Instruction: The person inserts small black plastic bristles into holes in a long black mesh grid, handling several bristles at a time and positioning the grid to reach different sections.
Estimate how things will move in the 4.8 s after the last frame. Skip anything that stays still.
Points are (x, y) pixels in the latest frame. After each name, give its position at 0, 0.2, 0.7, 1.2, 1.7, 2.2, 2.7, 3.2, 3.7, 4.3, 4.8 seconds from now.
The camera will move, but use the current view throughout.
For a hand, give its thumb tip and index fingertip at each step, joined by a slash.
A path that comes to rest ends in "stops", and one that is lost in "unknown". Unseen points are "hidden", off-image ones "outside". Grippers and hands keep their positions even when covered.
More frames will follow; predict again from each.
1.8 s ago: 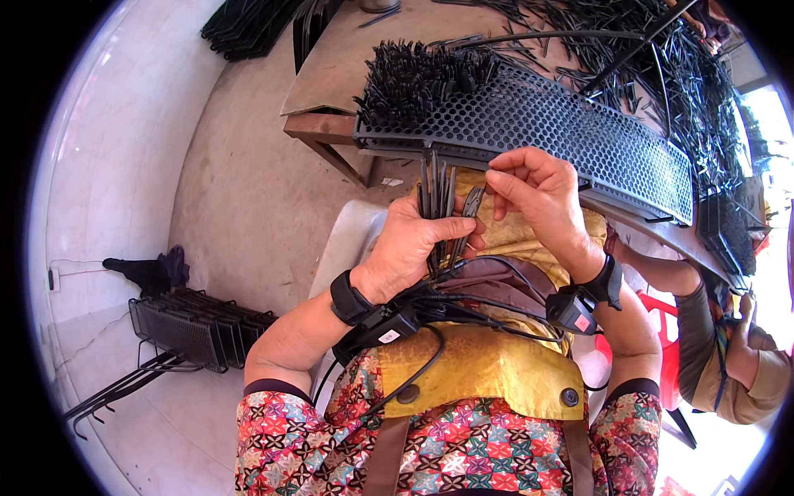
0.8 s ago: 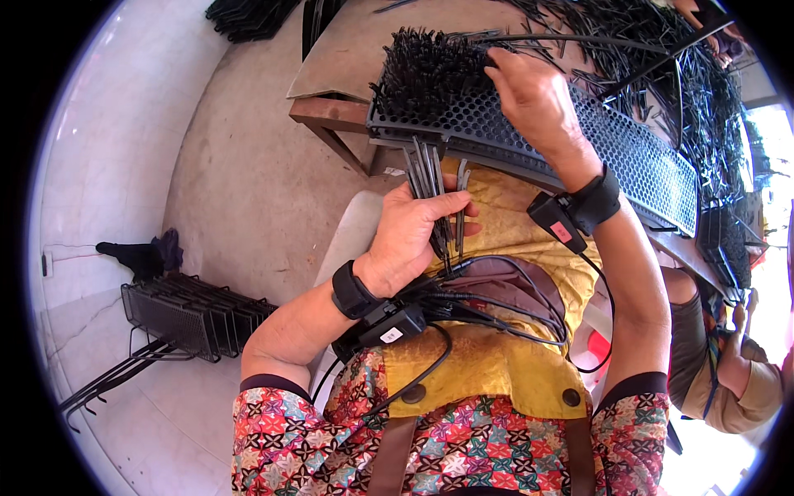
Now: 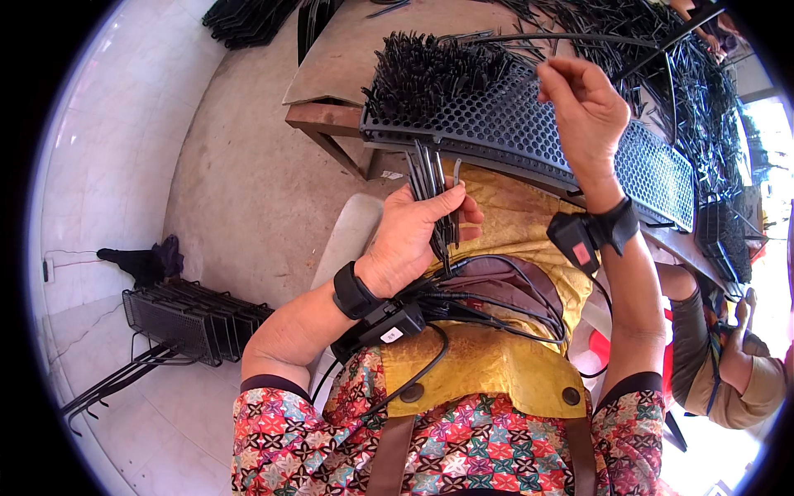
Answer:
bundle of black plastic bristles: (432, 188) (431, 189) (433, 192) (427, 198) (451, 241) (448, 247) (419, 198) (461, 200) (457, 196) (444, 200) (429, 203)
left hand: (457, 188)/(459, 188) (459, 190)/(461, 191) (461, 193)/(461, 192) (453, 198)/(451, 192) (472, 230)/(470, 224) (461, 210)/(457, 213) (446, 172)/(453, 172) (484, 211)/(483, 198) (484, 210)/(486, 202) (462, 194)/(463, 202) (449, 205)/(450, 200)
right hand: (540, 70)/(543, 62) (528, 60)/(535, 53) (509, 61)/(514, 52) (486, 116)/(487, 106) (430, 184)/(447, 182) (462, 192)/(471, 173) (461, 174)/(434, 206) (499, 175)/(469, 186) (504, 177)/(501, 162) (532, 171)/(535, 160) (558, 157)/(572, 138)

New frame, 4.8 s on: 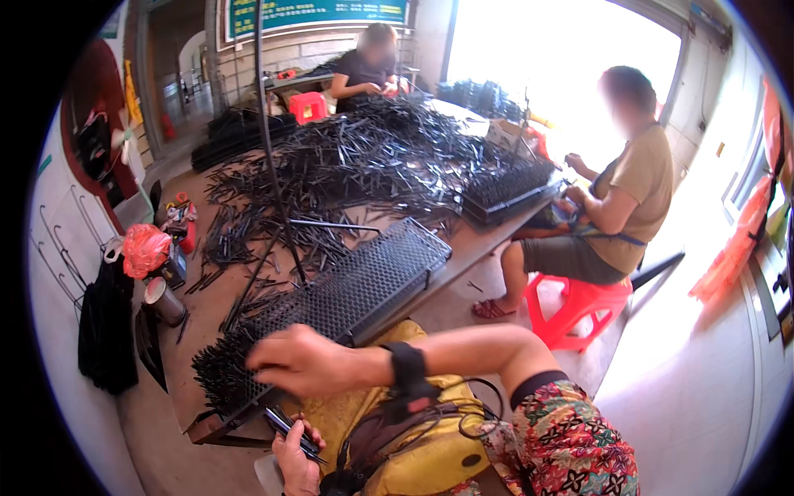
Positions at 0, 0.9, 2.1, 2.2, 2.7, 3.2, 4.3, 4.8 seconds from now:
bundle of black plastic bristles: (290, 432) (284, 430) (287, 425) (287, 425) (281, 419) (278, 421) (281, 423) (297, 422)
left hand: (299, 423)/(299, 419) (293, 419)/(288, 414) (294, 417)/(300, 416) (293, 417)/(298, 416) (285, 409)/(294, 410) (276, 411)/(278, 404) (286, 412)/(287, 405) (304, 419)/(312, 414)
right hand: (265, 381)/(259, 369) (292, 375)/(288, 364) (238, 348)/(239, 343) (238, 352)/(240, 348) (315, 414)/(289, 403) (262, 338)/(238, 313) (279, 390)/(276, 379) (296, 405)/(292, 404)

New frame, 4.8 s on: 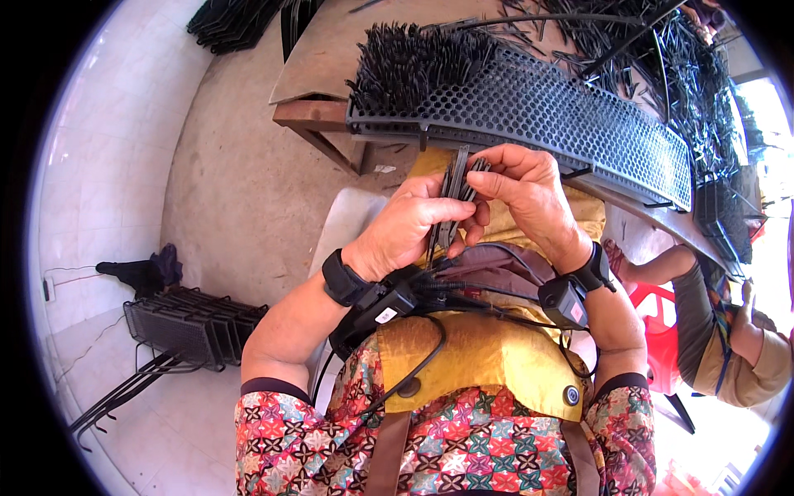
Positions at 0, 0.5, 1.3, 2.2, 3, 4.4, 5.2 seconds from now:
bundle of black plastic bristles: (455, 196) (460, 207) (460, 216) (455, 204) (456, 215) (493, 212) (453, 186)
left hand: (471, 203)/(483, 204) (482, 222)/(485, 219) (486, 221)/(486, 229) (470, 196)/(476, 200) (482, 216)/(488, 211) (462, 183)/(488, 197) (466, 188)/(472, 185)
right hand: (476, 178)/(468, 170) (470, 176)/(469, 146) (477, 186)/(469, 173) (474, 53)/(477, 42) (465, 191)/(455, 180) (490, 241)/(488, 242) (505, 196)/(502, 188)

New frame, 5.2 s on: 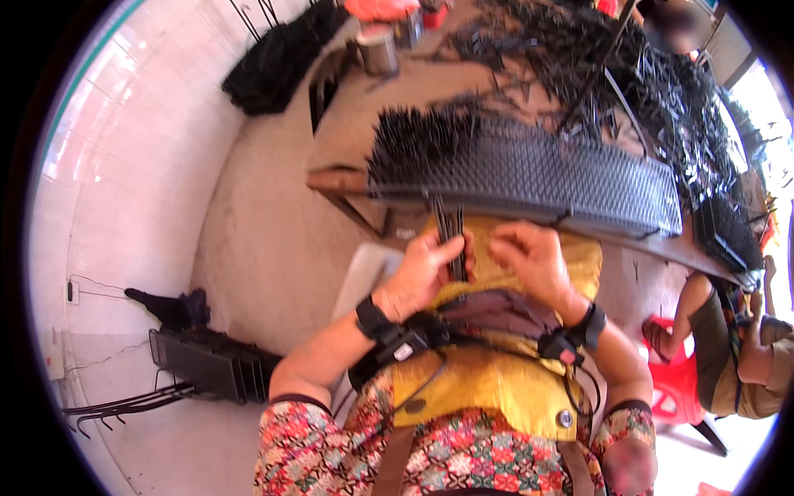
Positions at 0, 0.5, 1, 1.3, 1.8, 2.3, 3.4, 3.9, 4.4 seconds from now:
bundle of black plastic bristles: (452, 239) (461, 246) (434, 234) (435, 237) (437, 234) (432, 232) (440, 240) (436, 245) (439, 247)
left hand: (461, 240)/(467, 238) (470, 250)/(483, 250) (446, 236)/(451, 229) (447, 236)/(448, 233) (450, 237)/(453, 229) (444, 235)/(446, 223) (452, 244)/(453, 235) (443, 249)/(443, 237) (444, 253)/(446, 239)
right hand: (494, 244)/(493, 239) (479, 229)/(477, 216) (501, 136)/(506, 130) (470, 129)/(472, 121) (454, 218)/(455, 209) (470, 135)/(473, 126) (471, 192)/(465, 146) (462, 192)/(460, 180) (459, 247)/(459, 227)

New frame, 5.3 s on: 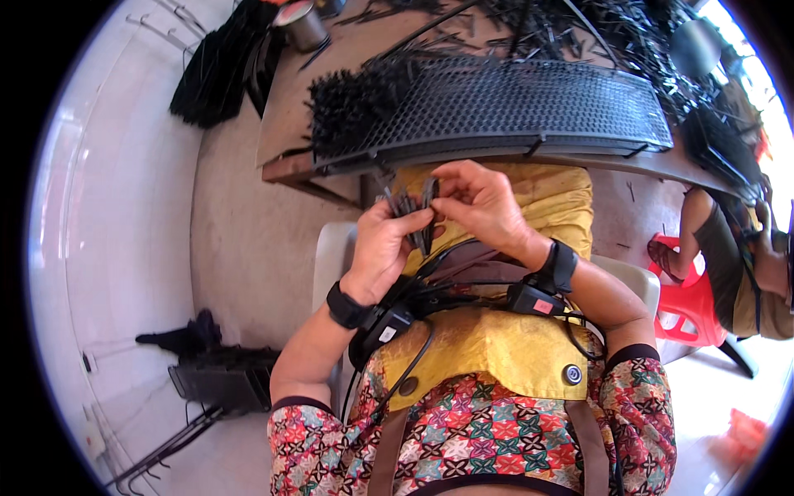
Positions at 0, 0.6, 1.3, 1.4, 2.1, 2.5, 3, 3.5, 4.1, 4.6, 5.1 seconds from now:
bundle of black plastic bristles: (414, 215) (381, 193) (383, 201) (384, 201) (380, 203) (386, 203) (381, 199) (387, 200) (382, 197) (387, 197) (393, 196)
left hand: (425, 213)/(423, 196) (396, 191)/(395, 186) (397, 197)/(396, 193) (397, 196)/(396, 193) (394, 193)/(399, 194) (397, 194)/(402, 194) (392, 193)/(402, 184) (400, 196)/(408, 183) (391, 194)/(404, 186) (391, 192)/(411, 187) (397, 193)/(419, 190)
right hand: (438, 203)/(433, 176) (425, 96)/(432, 73) (383, 101)/(366, 86) (383, 102)/(367, 89) (406, 85)/(410, 70) (382, 121)/(371, 108) (417, 89)/(418, 79) (398, 128)/(386, 114) (406, 83)/(402, 78) (385, 110)/(361, 99) (380, 127)/(370, 123)

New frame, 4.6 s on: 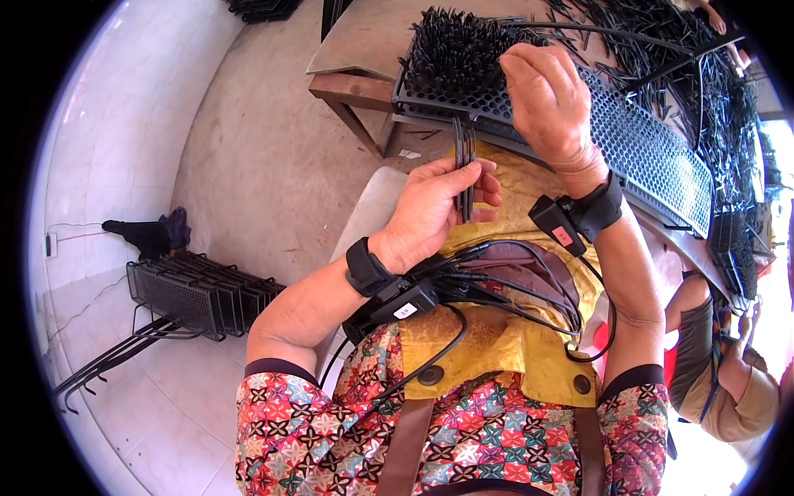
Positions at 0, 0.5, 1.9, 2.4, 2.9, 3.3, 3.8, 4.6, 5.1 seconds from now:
bundle of black plastic bristles: (464, 167) (473, 170) (467, 172) (472, 172) (477, 180) (474, 194) (478, 186) hidden hidden
left hand: (474, 164)/(492, 168) (482, 169)/(500, 175) (481, 167)/(498, 176) (484, 170)/(503, 180) (492, 177)/(510, 187) (486, 182)/(500, 184) (488, 175)/(504, 177) (496, 176)/(504, 175) (486, 179)/(497, 174)
right hand: (515, 80)/(507, 57) (497, 94)/(494, 84) (510, 67)/(510, 50) (512, 78)/(513, 67) (492, 123)/(491, 111) (533, 76)/(536, 69) (490, 87)/(479, 71) (513, 74)/(514, 61) (533, 112)/(539, 101)

